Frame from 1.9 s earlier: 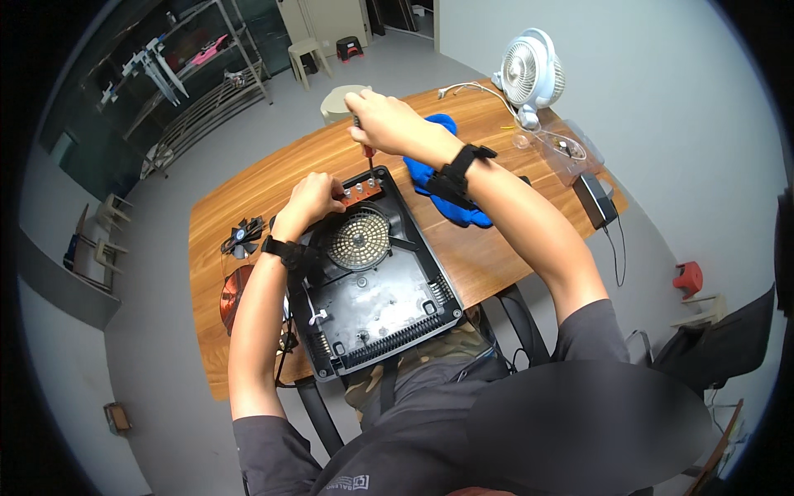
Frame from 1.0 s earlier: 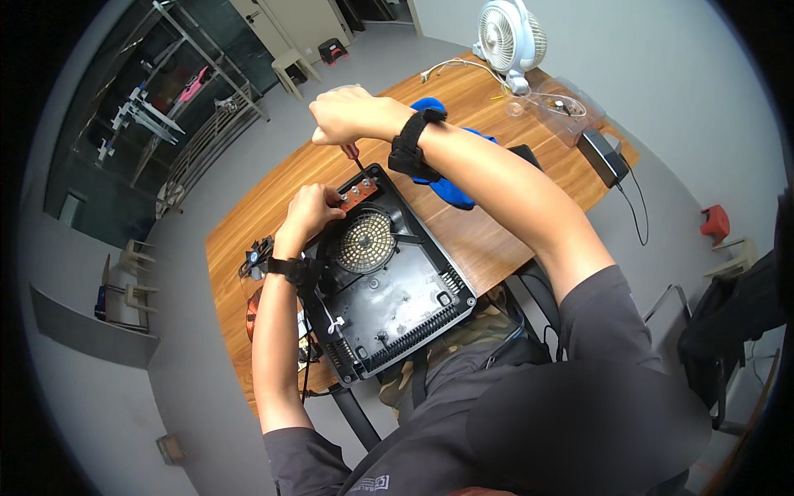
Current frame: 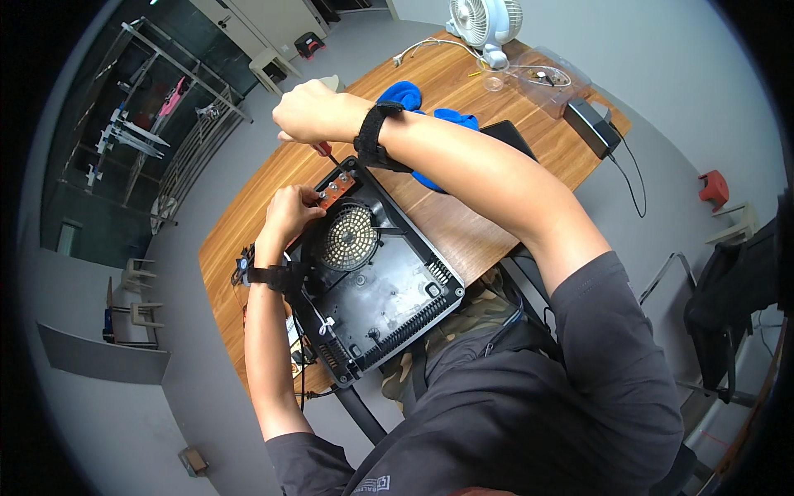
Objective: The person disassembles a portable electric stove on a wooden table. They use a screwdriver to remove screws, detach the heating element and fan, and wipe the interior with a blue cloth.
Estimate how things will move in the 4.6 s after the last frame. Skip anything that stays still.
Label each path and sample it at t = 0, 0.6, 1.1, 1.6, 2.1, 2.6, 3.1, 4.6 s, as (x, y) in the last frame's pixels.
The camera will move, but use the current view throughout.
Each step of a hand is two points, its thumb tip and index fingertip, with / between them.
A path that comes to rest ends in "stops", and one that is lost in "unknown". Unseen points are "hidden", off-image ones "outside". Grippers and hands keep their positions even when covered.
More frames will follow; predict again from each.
narrow orange control circuit board: (323, 200) (325, 197) (324, 198) (322, 199) (323, 198) (324, 199) (324, 199) (306, 217)
left hand: (320, 214)/(315, 199) (323, 212)/(316, 199) (322, 213)/(316, 199) (322, 213)/(316, 199) (321, 213)/(315, 200) (322, 213)/(315, 199) (322, 214)/(315, 200) (351, 170)/(343, 162)
right hand: (291, 147)/(299, 128) (279, 138)/(285, 126) (283, 143)/(284, 132) (288, 139)/(285, 125) (285, 142)/(282, 126) (292, 140)/(293, 127) (284, 143)/(283, 125) (307, 129)/(304, 107)

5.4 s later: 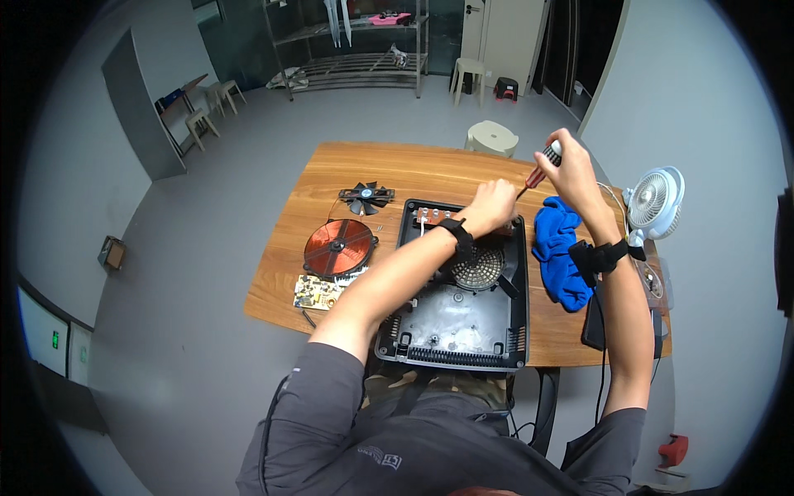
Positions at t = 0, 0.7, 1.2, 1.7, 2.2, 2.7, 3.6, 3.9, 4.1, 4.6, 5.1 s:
red-handled screwdriver: (536, 176) (516, 175) (561, 192) (554, 272) (542, 276) (528, 275) stops
narrow orange control circuit board: (454, 218) (454, 218) (454, 218) (464, 220) (465, 220) (464, 206) (327, 189) (302, 209) (310, 215) (316, 224) (314, 226)
left hand: (507, 206)/(502, 201) (384, 206)/(383, 202) (385, 207)/(383, 201) (436, 217)/(441, 199) (433, 225)/(439, 210) (431, 211)/(437, 199) (298, 211)/(298, 196) (279, 234)/(277, 219) (285, 241)/(282, 226) (290, 248)/(286, 236) (353, 227)/(352, 212)
right hand: (539, 154)/(552, 144) (516, 148)/(534, 140) (560, 162)/(574, 161) (544, 246)/(560, 237) (529, 252)/(547, 241) (521, 227)/(537, 221) (490, 242)/(490, 228) (497, 241)/(492, 233) (499, 241)/(494, 234) (495, 240)/(497, 232) (532, 226)/(540, 229)

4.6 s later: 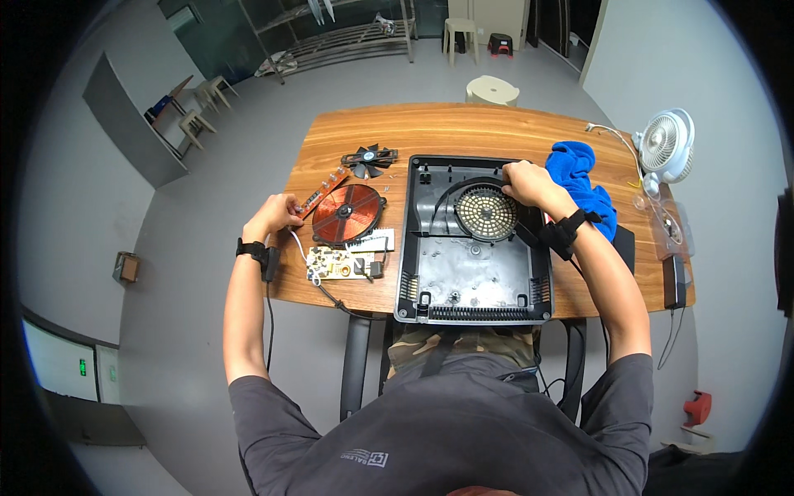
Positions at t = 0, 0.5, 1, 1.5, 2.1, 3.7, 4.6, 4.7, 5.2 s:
blue cloth: (581, 187) (581, 187) (581, 187) (587, 186) (605, 164) (520, 157) (542, 171) (538, 168) (527, 145)
left hand: (299, 223)/(294, 211) (359, 191)/(357, 177) (430, 227)/(442, 179) (442, 278)/(484, 220) (440, 282)/(484, 226) (444, 282)/(481, 227) unknown
right hand: (507, 190)/(509, 182) (545, 173)/(553, 175) (537, 208)/(551, 209) (569, 219)/(574, 196) (596, 154)/(602, 145) (523, 165)/(527, 153) (541, 191)/(532, 164) (539, 171)/(536, 152) (524, 189)/(509, 163)

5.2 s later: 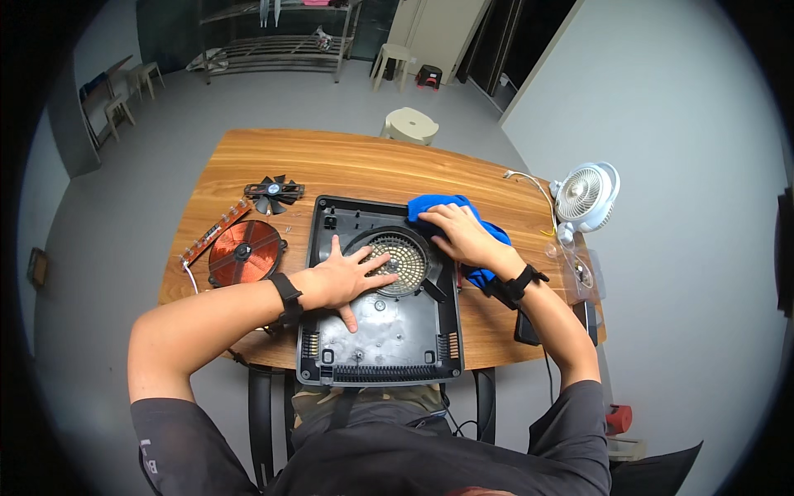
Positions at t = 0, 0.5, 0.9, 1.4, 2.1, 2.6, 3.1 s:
blue cloth: (466, 232) (462, 235) (468, 237) (472, 242) (469, 243) (473, 251) (461, 251)
right hand: (436, 239)/(423, 211) (440, 231)/(433, 205) (426, 233)/(422, 229) (435, 242)/(428, 237) (431, 235)/(425, 228) (432, 243)/(428, 236) (449, 230)/(448, 221)

